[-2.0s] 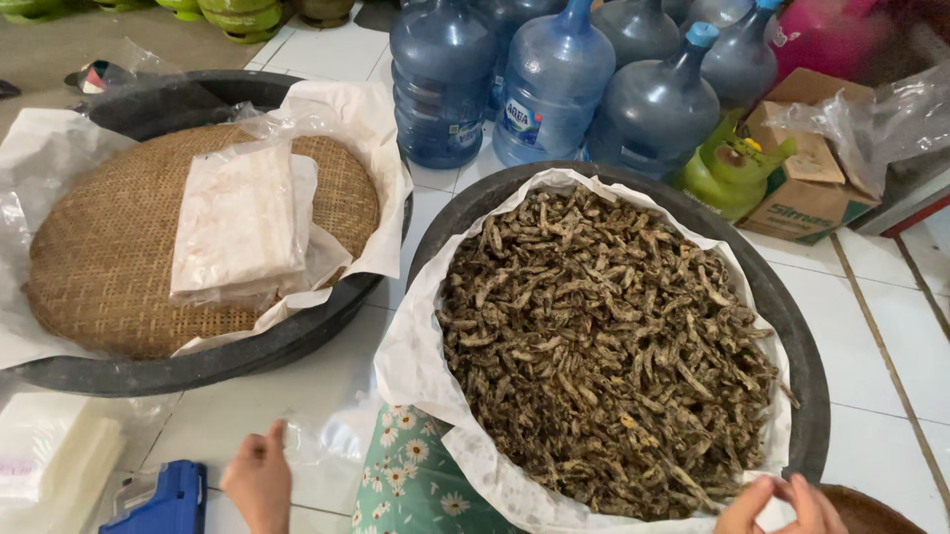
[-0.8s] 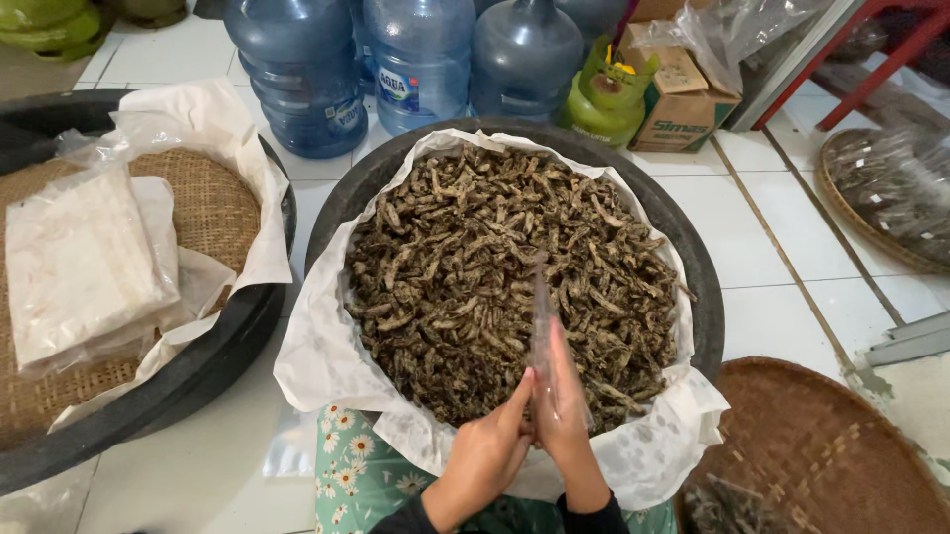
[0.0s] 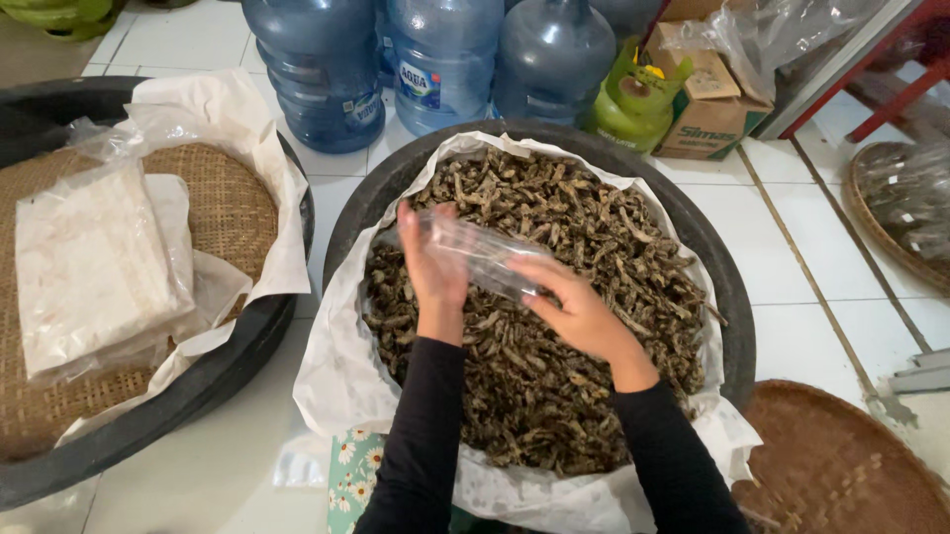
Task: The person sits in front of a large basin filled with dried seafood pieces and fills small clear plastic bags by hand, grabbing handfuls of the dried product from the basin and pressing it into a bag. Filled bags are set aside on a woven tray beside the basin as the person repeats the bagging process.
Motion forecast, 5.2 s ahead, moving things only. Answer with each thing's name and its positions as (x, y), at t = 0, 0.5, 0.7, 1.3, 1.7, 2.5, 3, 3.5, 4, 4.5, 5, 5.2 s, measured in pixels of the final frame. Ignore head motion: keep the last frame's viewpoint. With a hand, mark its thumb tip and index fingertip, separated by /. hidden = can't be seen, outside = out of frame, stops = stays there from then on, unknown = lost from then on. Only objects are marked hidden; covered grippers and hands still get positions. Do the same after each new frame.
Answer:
small clear plastic bag: (482, 255) (471, 242) (470, 238) (489, 236) (483, 235) (492, 233) (506, 242) (478, 230) (483, 233) (498, 241) stops
handful of dried seafood: hidden hidden hidden (611, 205) (556, 208) (548, 211) (528, 219) hidden hidden hidden hidden hidden
handful of dried seafood: hidden hidden hidden hidden hidden hidden hidden hidden (608, 281) (549, 208) (547, 189) (530, 215)
left hand: (412, 224)/(406, 205) (401, 240)/(438, 233) (406, 240)/(442, 233) (411, 246)/(449, 249) (410, 247)/(449, 247) (419, 241)/(439, 245) (442, 244)/(491, 230) (404, 247)/(460, 222) (411, 247)/(463, 226) (430, 246)/(485, 238) (427, 251)/(481, 235) (424, 253)/(474, 237)
right hand: (522, 298)/(517, 245) (512, 294)/(514, 213) (510, 306)/(507, 237) (593, 236)/(608, 188) (566, 242)/(556, 192) (570, 240)/(558, 194) (501, 187)/(524, 159) (544, 350)/(544, 281) (603, 300)/(601, 286) (530, 228)/(532, 197) (523, 202)/(523, 190) (510, 229)/(511, 195)

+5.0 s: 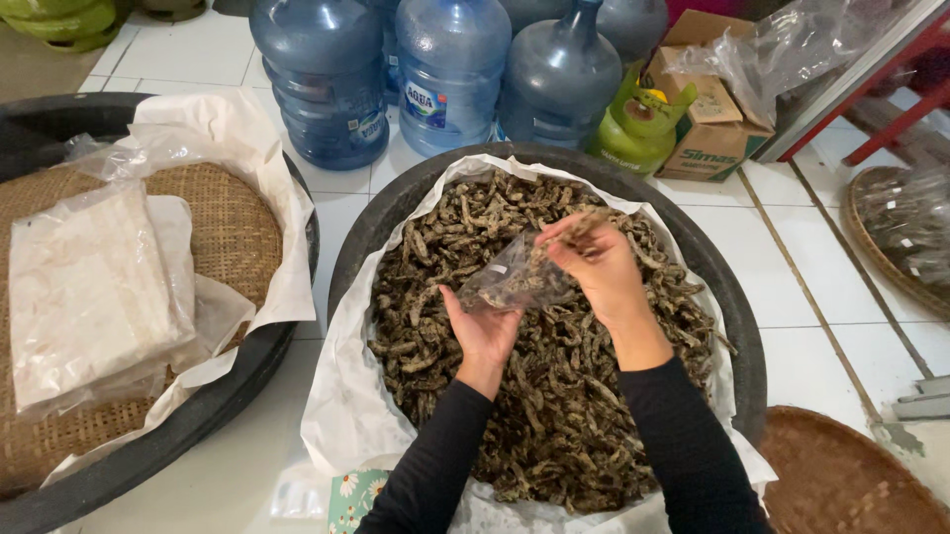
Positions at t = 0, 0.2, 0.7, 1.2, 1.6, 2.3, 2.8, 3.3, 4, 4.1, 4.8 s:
small clear plastic bag: (514, 277) (509, 276) (503, 299) (499, 289) (490, 287) (478, 278) (475, 273) (491, 276) (514, 286) (519, 284) (491, 270)
handful of dried seafood: (573, 236) (556, 263) hidden hidden hidden hidden hidden hidden hidden hidden hidden
left hand: (438, 288)/(494, 269) (435, 290)/(486, 272) (446, 285)/(472, 266) (440, 280)/(473, 261) (435, 277)/(452, 254) (415, 280)/(436, 260) (411, 279)/(431, 255) (430, 283)/(448, 262) (461, 283)/(484, 263) (466, 284)/(490, 265) (432, 280)/(450, 259)
right hand: (547, 249)/(548, 236) (534, 278)/(535, 242) (565, 317)/(563, 308) (536, 338)/(553, 315) (539, 341)/(539, 327) (554, 309)/(548, 289) (514, 352)/(499, 319) (589, 289)/(584, 273) (556, 293)/(571, 292) (561, 296)/(564, 292) (585, 321)/(562, 300)

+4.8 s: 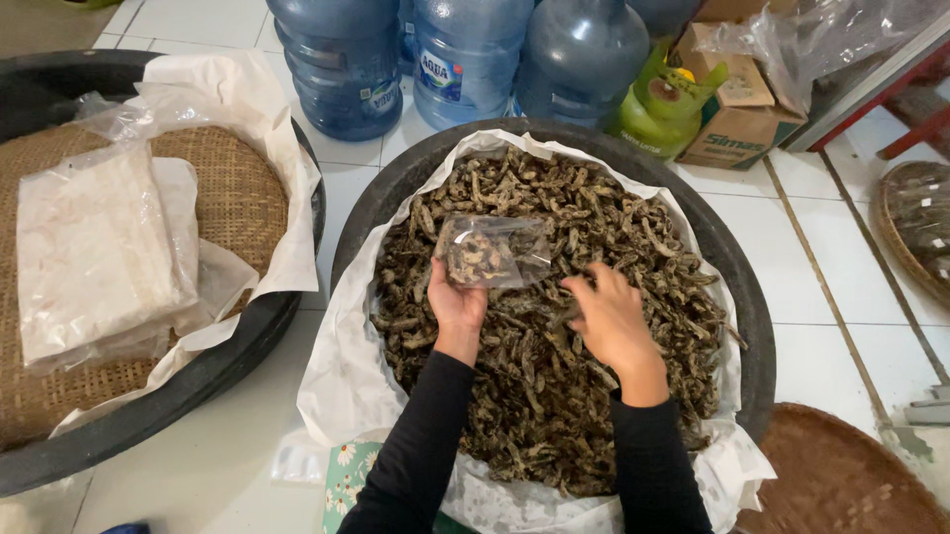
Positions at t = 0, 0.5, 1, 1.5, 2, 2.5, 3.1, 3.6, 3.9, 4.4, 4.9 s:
small clear plastic bag: (494, 251) (493, 249) (519, 265) (498, 252) (482, 244) (497, 250) (477, 244) (484, 245) (515, 260) (518, 257) (534, 272)
left hand: (434, 258)/(453, 237) (432, 258)/(452, 237) (461, 258)/(485, 240) (435, 265)/(453, 242) (421, 253)/(441, 231) (435, 254)/(457, 230) (423, 255)/(442, 232) (428, 253)/(447, 232) (456, 258)/(482, 240) (460, 261)/(486, 244) (481, 270)/(514, 258)
right hand: (587, 307)/(564, 285) (541, 347)/(537, 337) (572, 279)/(577, 267) (562, 281)/(550, 263) (529, 302)/(518, 284) (578, 260)/(585, 257) (551, 300)/(548, 270) (577, 283)/(577, 274) (590, 274)/(591, 262) (586, 272)/(595, 265) (576, 272)/(573, 249)

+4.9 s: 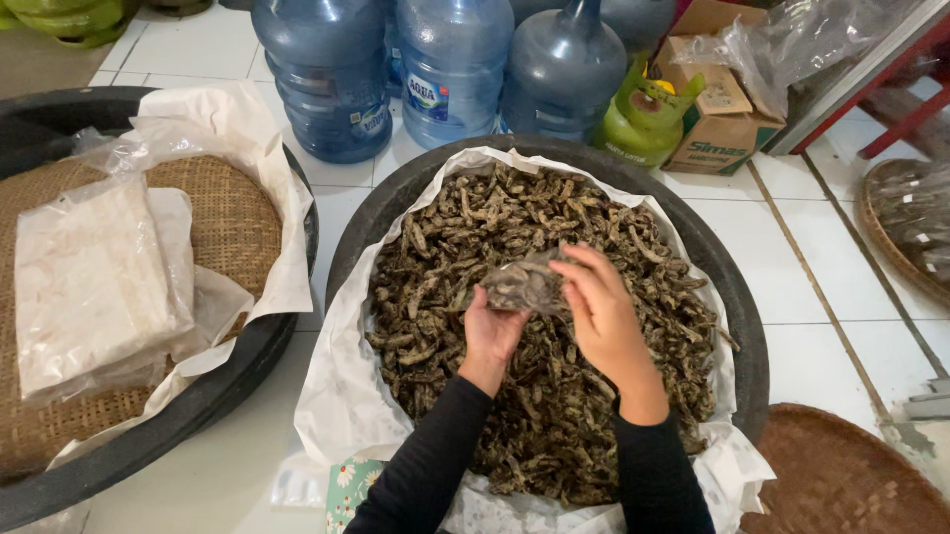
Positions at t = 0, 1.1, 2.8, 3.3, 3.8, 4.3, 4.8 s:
small clear plastic bag: (525, 285) (517, 279) outside outside hidden hidden hidden
small clear plastic bag: hidden hidden hidden hidden (309, 461) (259, 476) (557, 442)
right hand: (565, 283)/(560, 261) (553, 315)/(547, 281) outside outside unknown

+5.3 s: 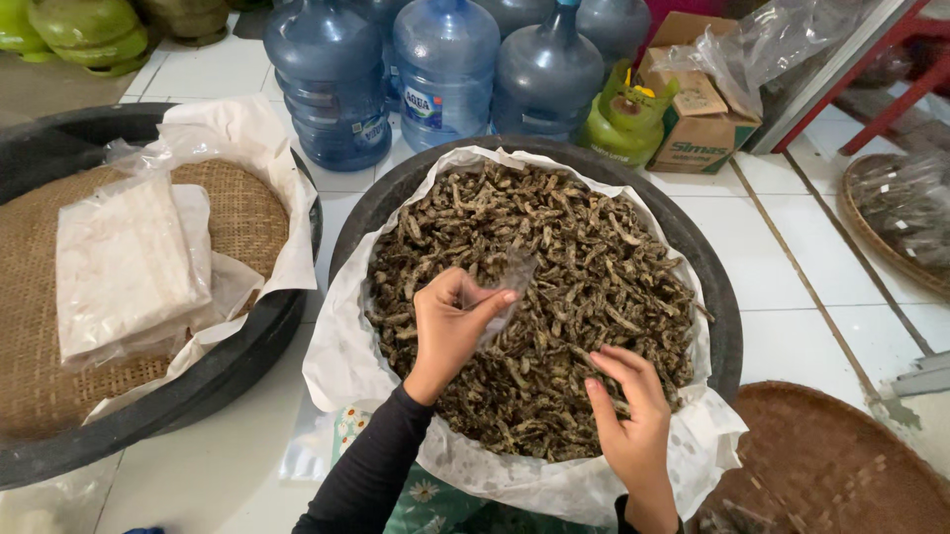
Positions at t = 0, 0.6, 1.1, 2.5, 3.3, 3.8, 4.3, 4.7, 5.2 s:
small clear plastic bag: (502, 292) (470, 309) (518, 329) (470, 252) (488, 275) (485, 268) (497, 260) (501, 266) (489, 263)
handful of dried seafood: hidden hidden hidden hidden hidden hidden (629, 220) (549, 187) (538, 214)
left hand: (514, 296)/(482, 303) (533, 415)/(519, 347) (555, 464)/(558, 400) (408, 260)/(433, 256) (427, 257)/(453, 255) (424, 262)/(451, 264) (430, 262)/(473, 256) (436, 264)/(471, 268) (419, 271)/(465, 255)
right hand: (593, 380)/(595, 357) (558, 378)/(538, 359) (551, 415)/(540, 382) (537, 295)/(555, 281) (499, 354)/(516, 290) (529, 357)/(525, 308) (635, 230)/(630, 182) (549, 200)/(547, 152) (524, 202)/(526, 190)

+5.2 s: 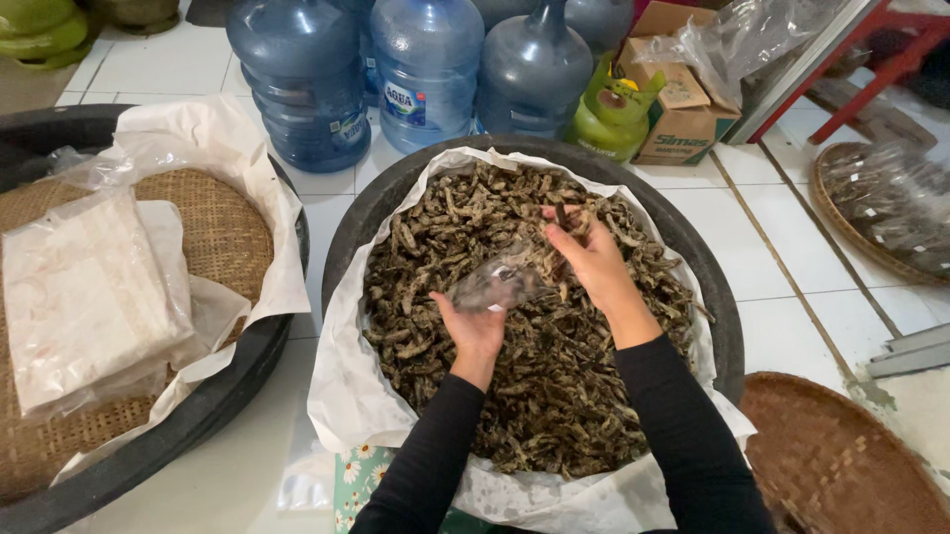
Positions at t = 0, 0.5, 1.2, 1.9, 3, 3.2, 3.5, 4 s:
small clear plastic bag: (502, 280) (511, 273) (493, 277) (477, 275) (483, 281) (485, 281) (489, 279) (492, 276)
handful of dried seafood: (564, 237) (601, 208) hidden hidden hidden hidden hidden hidden
left hand: (430, 294)/(475, 272) (435, 294)/(488, 276) (426, 296)/(472, 272) (434, 269)/(458, 253) (439, 272)/(461, 260) (436, 277)/(461, 264) (439, 275)/(463, 262) (460, 270)/(482, 263)
right hand: (551, 226)/(549, 211) (606, 199)/(605, 193) (536, 282)/(531, 258) (545, 339)/(539, 323) (532, 324)/(511, 300) (528, 327)/(519, 309) (531, 320)/(531, 307) (515, 303)/(500, 282)

